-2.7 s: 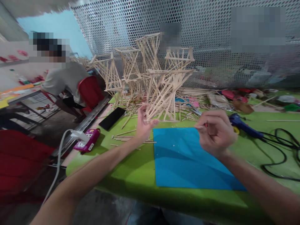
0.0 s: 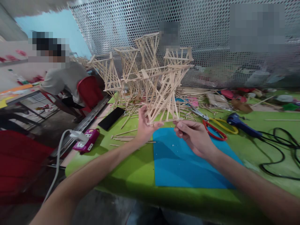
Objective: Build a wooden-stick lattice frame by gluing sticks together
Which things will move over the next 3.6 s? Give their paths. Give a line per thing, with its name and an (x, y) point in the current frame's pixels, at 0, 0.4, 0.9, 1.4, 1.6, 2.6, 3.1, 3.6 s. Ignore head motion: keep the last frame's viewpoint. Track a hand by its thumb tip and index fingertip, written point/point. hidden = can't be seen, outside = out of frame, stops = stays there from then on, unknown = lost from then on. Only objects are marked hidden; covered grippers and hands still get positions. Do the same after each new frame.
twisted wooden-stick lattice frame: (165, 93) (167, 92) (173, 96) (172, 97) (174, 101) (188, 117) (188, 114) (190, 120)
left hand: (161, 123)/(149, 106) (165, 128)/(146, 104) (168, 129)/(149, 104) (166, 126)/(148, 102) (167, 127)/(147, 100) (178, 142)/(169, 113) (175, 141)/(178, 125) (177, 146)/(171, 115)
right hand: (177, 123)/(175, 125) (183, 123)/(182, 123) (179, 124)/(177, 124) (183, 119)/(183, 120) (187, 118)/(187, 119) (181, 129)/(177, 128) (177, 129)/(176, 129) (178, 129)/(177, 129)

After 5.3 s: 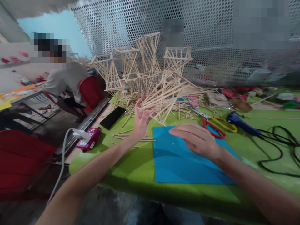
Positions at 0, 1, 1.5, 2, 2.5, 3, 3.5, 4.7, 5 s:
twisted wooden-stick lattice frame: (166, 95) (182, 105) (191, 104) (178, 97) (179, 102) (168, 90) (150, 97) (163, 94) (165, 94)
left hand: (148, 110)/(143, 97) (165, 122)/(153, 105) (175, 144)/(166, 108) (163, 115)/(167, 117) (162, 117)/(161, 112) (160, 116)/(157, 113) (160, 116)/(157, 114) (161, 118)/(160, 115) (163, 119)/(161, 117)
right hand: (182, 138)/(170, 133) (169, 130)/(167, 124) (174, 127)/(171, 126) (180, 126)/(175, 128) (183, 129)/(182, 128) (172, 128)/(170, 130) (192, 110)/(189, 111) (189, 111)/(186, 109) (185, 118)/(182, 118)

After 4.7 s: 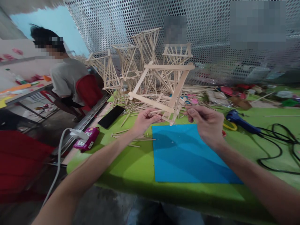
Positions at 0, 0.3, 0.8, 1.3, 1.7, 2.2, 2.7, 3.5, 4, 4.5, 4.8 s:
twisted wooden-stick lattice frame: (162, 92) (165, 92) (174, 95) (172, 96) (176, 94) (177, 95) (181, 98) (180, 99) (176, 103) (176, 109) (175, 110)
left hand: (161, 117)/(159, 114) (162, 118)/(160, 116) (165, 119)/(163, 117) (163, 119)/(162, 116) (163, 120)/(161, 118) stops
right hand: (189, 109)/(186, 107) (185, 117)/(182, 117) (183, 117)/(180, 114) (181, 115)/(180, 114) (185, 115)/(189, 120) (187, 115)/(194, 120) (201, 104)/(203, 107) (203, 103)/(203, 104) (217, 93)/(216, 103) (210, 97)/(207, 96) (205, 107)/(198, 110)

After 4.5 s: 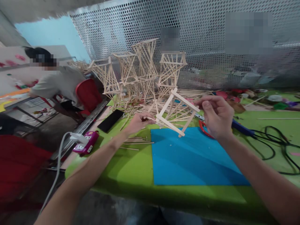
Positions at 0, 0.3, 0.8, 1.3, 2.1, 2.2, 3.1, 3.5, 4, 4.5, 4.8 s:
twisted wooden-stick lattice frame: (173, 112) (173, 114) (165, 111) (158, 115) (159, 117) (159, 117) (158, 121) (159, 122) (160, 124) stops
left hand: (155, 123)/(154, 121) (154, 125)/(155, 120) (147, 112)/(149, 110) (138, 101)/(141, 106) (138, 102)/(142, 108) (139, 103)/(143, 108) (141, 103)/(144, 108) stops
right hand: (204, 102)/(202, 100) (199, 111)/(193, 114) (186, 118)/(184, 121) (171, 128)/(172, 129) (174, 133)/(169, 132) (174, 133)/(171, 133) (169, 138)/(167, 139) (171, 138)/(168, 139) (186, 118)/(183, 119) (181, 118)/(179, 119) (181, 119)/(181, 122)

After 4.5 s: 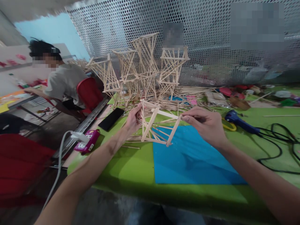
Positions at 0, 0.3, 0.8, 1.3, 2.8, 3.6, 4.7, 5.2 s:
twisted wooden-stick lattice frame: (159, 122) (159, 123) (160, 123) (161, 123) (167, 113) (171, 109) (170, 111) (170, 116)
right hand: (183, 116)/(181, 117) (183, 116)/(182, 120) (185, 115)/(184, 118) (201, 106)/(197, 109) (190, 114)/(193, 116) (196, 107)/(194, 106) (193, 104)/(188, 102) (192, 106)/(185, 110)

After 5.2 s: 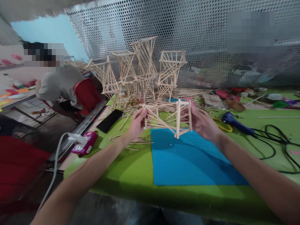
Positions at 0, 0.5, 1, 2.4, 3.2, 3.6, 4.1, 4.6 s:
twisted wooden-stick lattice frame: (169, 117) (169, 119) (168, 122) (169, 122) (171, 120) (173, 108) (168, 112) (163, 112)
left hand: (147, 110)/(149, 114) (147, 109)/(148, 114) (142, 110)/(146, 116) (142, 112)/(146, 118) (154, 130)/(150, 130) (135, 105)/(138, 104) (164, 134)/(165, 120) (162, 130)/(162, 124)
right hand: (190, 108)/(184, 112) (192, 108)/(189, 108) (193, 112)/(190, 112) (191, 114)/(190, 112) (181, 116)/(185, 115) (186, 111)/(187, 112) unknown

